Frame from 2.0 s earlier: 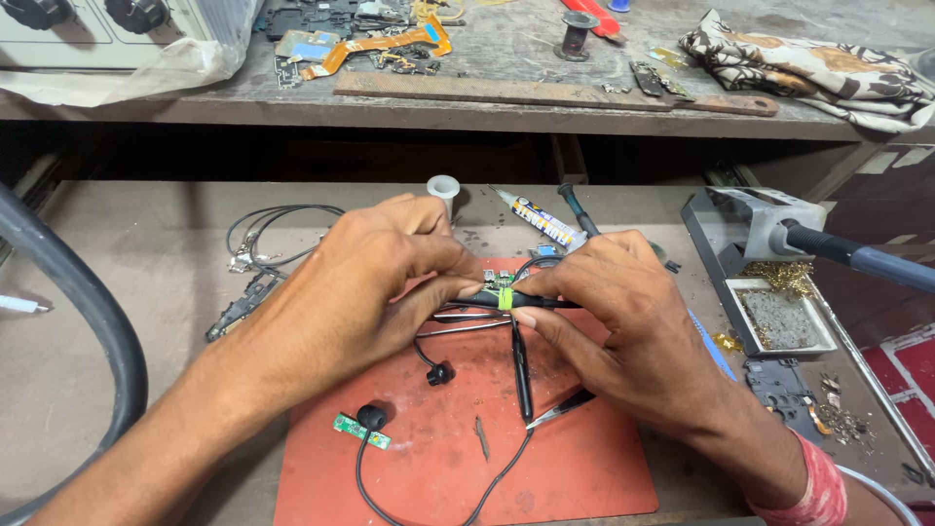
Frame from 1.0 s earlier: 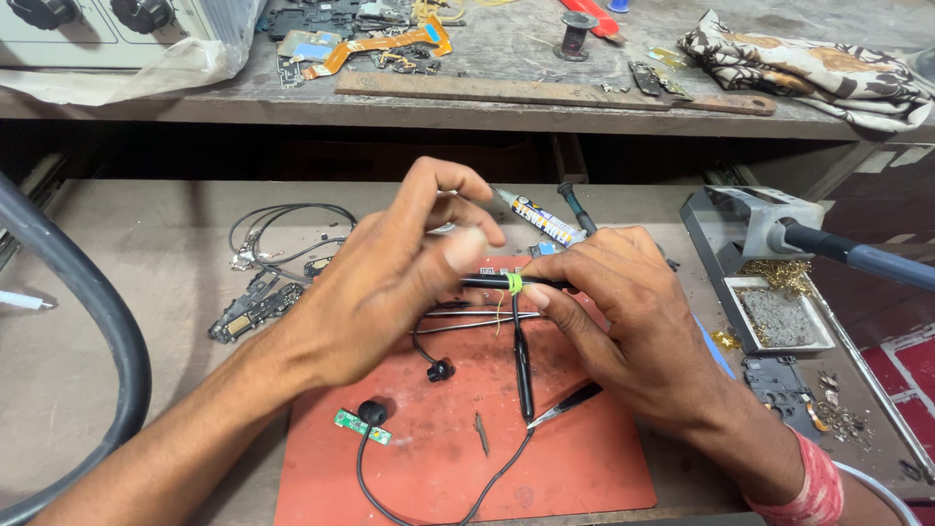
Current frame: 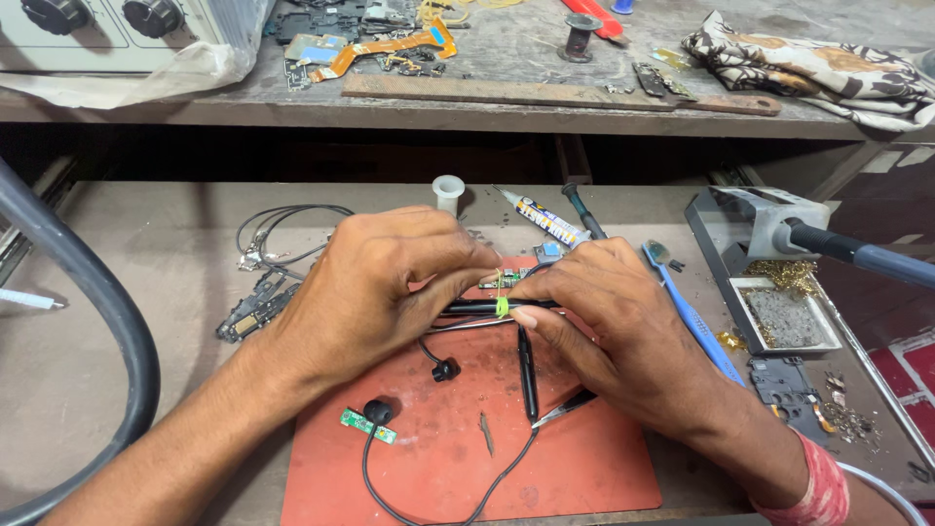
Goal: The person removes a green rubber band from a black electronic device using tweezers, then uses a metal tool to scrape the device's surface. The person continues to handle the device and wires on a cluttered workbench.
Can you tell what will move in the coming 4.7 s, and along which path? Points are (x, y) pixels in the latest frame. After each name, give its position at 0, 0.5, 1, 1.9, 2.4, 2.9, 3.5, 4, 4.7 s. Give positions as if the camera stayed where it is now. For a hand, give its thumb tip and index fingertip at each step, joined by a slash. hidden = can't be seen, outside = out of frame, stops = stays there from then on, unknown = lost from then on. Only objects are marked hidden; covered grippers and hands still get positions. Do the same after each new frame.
black neckband earphones: (479, 307) (533, 278) (497, 268) (484, 305) (488, 302) (496, 275) (504, 275) (495, 277) (493, 279)
green rubber band: (500, 300) (519, 279) (519, 277) (504, 302) (507, 296) (518, 299) (508, 291) (508, 280) (504, 286)
green rubber band: (504, 307) (525, 278) (525, 271) (510, 302) (510, 303) (524, 276) (527, 275) (524, 278) (521, 280)
left hand: (481, 276)/(495, 255) (493, 360)/(509, 343) (534, 298)/(520, 193) (478, 291)/(492, 262) (488, 274)/(498, 257) (515, 432)/(539, 415) (482, 264)/(476, 193) (407, 159)/(478, 212) (495, 319)/(522, 299)
right hand: (522, 326)/(519, 300) (545, 290)/(535, 273) (545, 287)/(541, 266) (528, 315)/(523, 294) (527, 311)/(526, 294) (541, 288)/(547, 277) (542, 289)/(539, 273) stops

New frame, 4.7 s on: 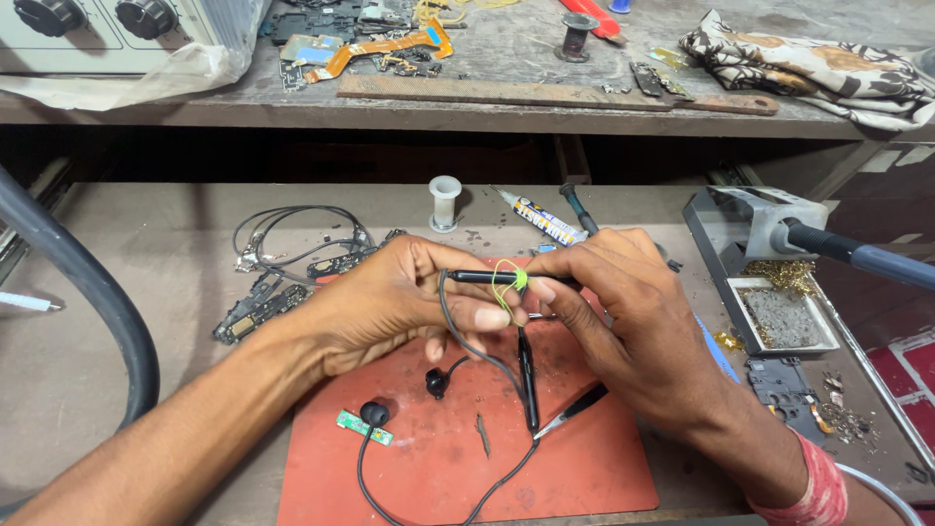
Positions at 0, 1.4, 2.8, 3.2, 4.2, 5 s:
black neckband earphones: (494, 278) (530, 289) (492, 280) (494, 278) (488, 284) (474, 318)
green rubber band: (504, 285) (520, 362) (503, 313) (516, 317) (494, 306) (491, 299)
green rubber band: (522, 279) (510, 284) (517, 283) (518, 281) (515, 287) (497, 316)
left hand: (495, 318)/(523, 298) (498, 355)/(496, 347) (528, 336)/(491, 197) (495, 319)/(504, 207) (485, 333)/(508, 293) (469, 266)/(484, 250)
right hand: (541, 293)/(533, 270) (532, 306)/(529, 286) (537, 303)/(530, 277) (537, 302)/(523, 269) (533, 305)/(524, 277) (522, 334)/(508, 304)

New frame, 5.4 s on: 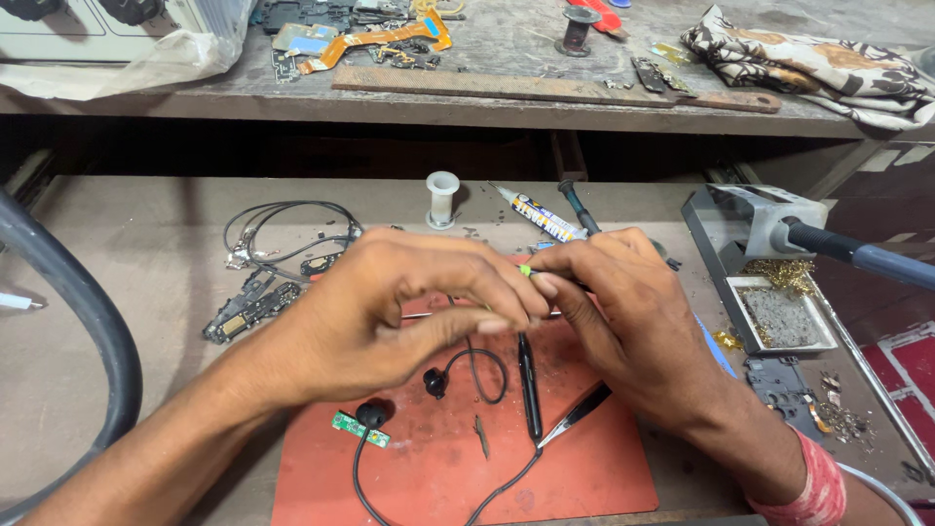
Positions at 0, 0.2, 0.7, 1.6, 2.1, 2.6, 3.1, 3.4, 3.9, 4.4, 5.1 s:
black neckband earphones: (538, 272) (504, 264) (539, 272) (534, 279) (490, 295) (496, 286) (528, 303) (485, 307) (501, 277) (510, 262) (492, 278)
green rubber band: (522, 272) (514, 286) (519, 279) (504, 305) (513, 285) (522, 294) (489, 273) (500, 304) (518, 292) (385, 285) (410, 261)
green rubber band: (526, 270) (529, 268) (528, 271) (523, 288) (519, 299) (525, 289) (509, 303) (502, 309) (522, 279) (534, 268) (519, 281)
left hand: (496, 325)/(517, 320) (500, 340)/(514, 324) (518, 342)/(509, 311) (502, 315)/(533, 280) (504, 304)/(499, 286) (501, 310)/(518, 273) (489, 288)/(507, 265) (491, 287)/(503, 267) (511, 334)/(509, 322) (489, 287)/(486, 277) (411, 252)/(396, 260)
right hand: (544, 289)/(539, 267) (547, 280)/(540, 261) (546, 277)/(543, 268) (542, 293)/(537, 279) (534, 311)/(532, 296) (538, 303)/(537, 283) (525, 327)/(532, 293) (526, 340)/(521, 297) (540, 297)/(543, 287) (551, 279)/(552, 275) (536, 297)/(542, 281)

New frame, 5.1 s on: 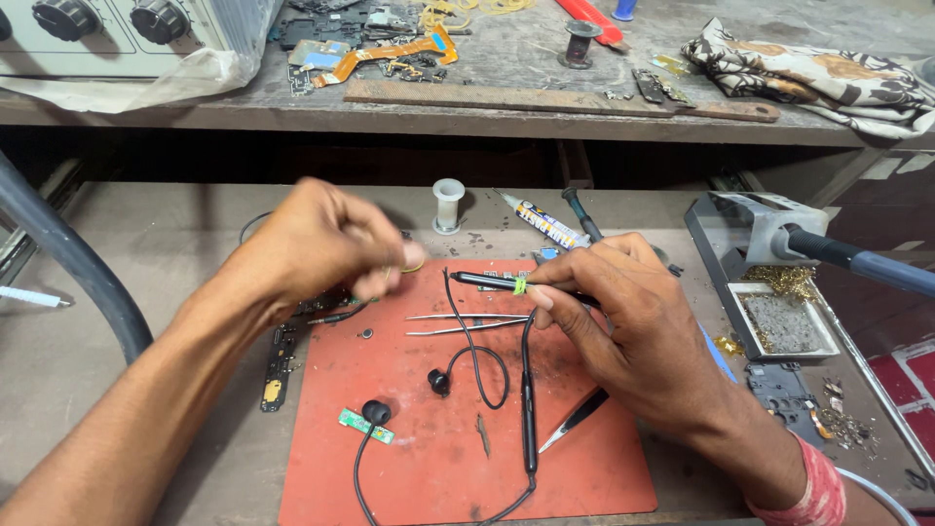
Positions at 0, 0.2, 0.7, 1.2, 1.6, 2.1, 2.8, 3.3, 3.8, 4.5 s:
black neckband earphones: (494, 282) (493, 283) (491, 279) (533, 289) (489, 303) (485, 321) (502, 294) (488, 290) (486, 290) (480, 305)
green rubber band: (520, 285) (519, 286) (514, 283) (518, 286) (504, 301) (497, 318) (521, 292) (516, 291) (512, 298) (506, 307)
left hand: (414, 257)/(400, 264) (364, 182)/(337, 132) (497, 319)/(495, 246) (498, 322)/(510, 298) (492, 279)/(483, 266) (490, 280)/(483, 277) (504, 309)/(515, 281) (505, 326)/(507, 269) (518, 323)/(524, 255) (488, 327)/(511, 266)
right hand: (537, 301)/(543, 285) (538, 300)/(541, 287) (535, 305)/(533, 280) (536, 306)/(534, 279) (533, 329)/(528, 289) (522, 349)/(516, 308) (540, 307)/(538, 286) (538, 318)/(538, 286) (530, 322)/(536, 288) (536, 318)/(532, 304)

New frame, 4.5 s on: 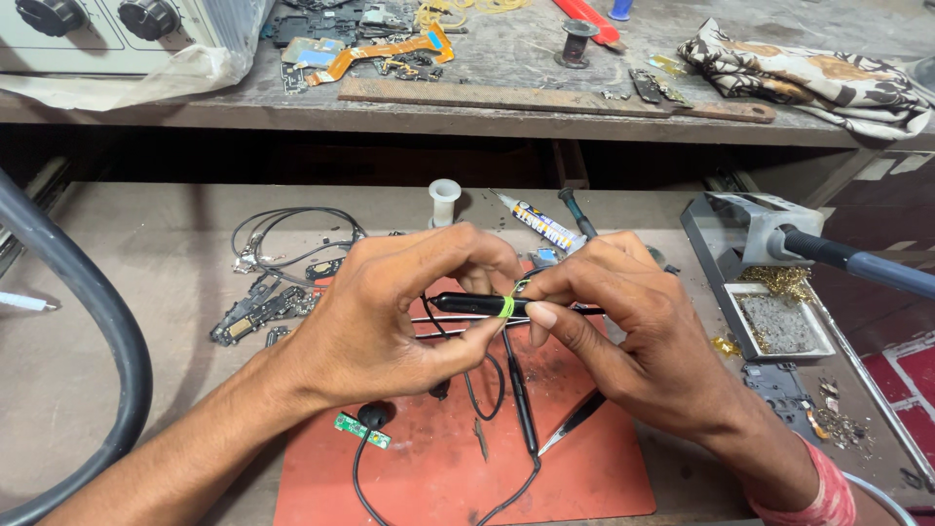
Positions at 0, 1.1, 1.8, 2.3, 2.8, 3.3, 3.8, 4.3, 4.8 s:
black neckband earphones: (481, 304) (480, 310) (470, 256) (468, 248) (473, 242) (472, 239) (473, 248) (472, 253) (488, 268)
green rubber band: (507, 305) (506, 308) (493, 263) (492, 256) (497, 252) (496, 253) (498, 261) (499, 266) (514, 275)
black-handled tweezers: (574, 419) (574, 419) (574, 419) (583, 403) (558, 279) (559, 272) (562, 285) (559, 289) (529, 279)
left hand: (489, 325)/(513, 264) (503, 332)/(498, 310) (470, 264)/(484, 248) (466, 257)/(482, 236) (467, 250)/(481, 230) (469, 244)/(485, 228) (472, 244)/(488, 236) (481, 254)/(487, 252) (499, 281)/(512, 264)
right hand: (537, 317)/(533, 303) (534, 325)/(541, 302) (568, 303)/(572, 285) (601, 420)/(578, 397) (559, 298)/(554, 267) (567, 287)/(557, 245) (548, 290)/(544, 259) (540, 302)/(548, 247) (541, 296)/(543, 272)

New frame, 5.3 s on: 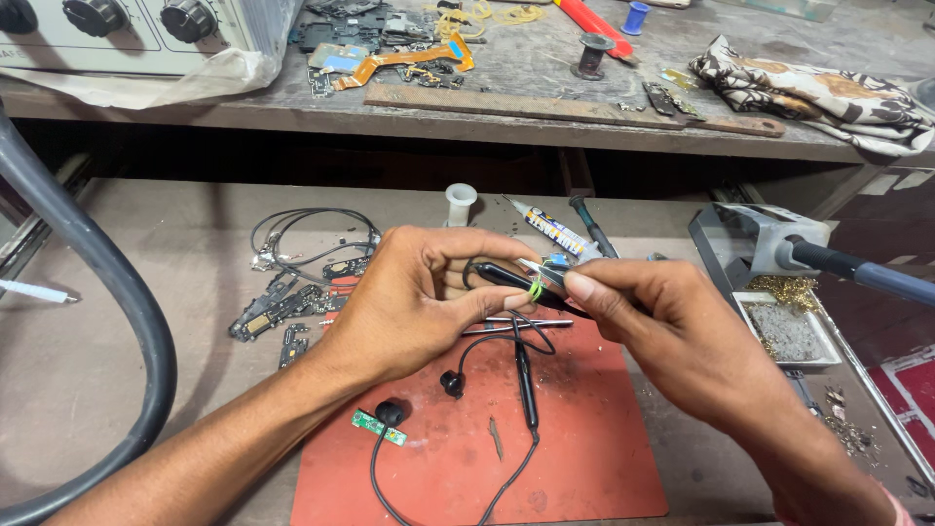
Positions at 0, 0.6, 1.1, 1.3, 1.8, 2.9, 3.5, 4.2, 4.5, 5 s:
black neckband earphones: (513, 281) (485, 247) (484, 252) (484, 252) (484, 257) (484, 249) stops
green rubber band: (536, 289) (511, 255) (508, 260) (510, 261) (510, 266) (507, 258) stops
black-handled tweezers: (560, 278) (577, 276) (573, 284) (563, 281) (571, 285) (562, 278) (535, 262) (562, 285) (557, 267) (568, 284)
left hand: (518, 298)/(537, 262) (490, 253)/(507, 241) (495, 253)/(512, 249) (491, 260)/(505, 254) (495, 260)/(510, 253) (499, 254)/(505, 251) (493, 244)/(502, 241) (491, 249)/(502, 248) (490, 242)/(504, 237) (493, 241)/(502, 245)
right hand: (573, 292)/(555, 300) (573, 296)/(571, 245) (576, 307)/(567, 272) (577, 304)/(558, 262) (576, 305)/(551, 266) (583, 298)/(550, 256) (566, 302)/(532, 243) (549, 307)/(526, 256) (553, 295)/(513, 247) (557, 302)/(540, 242)

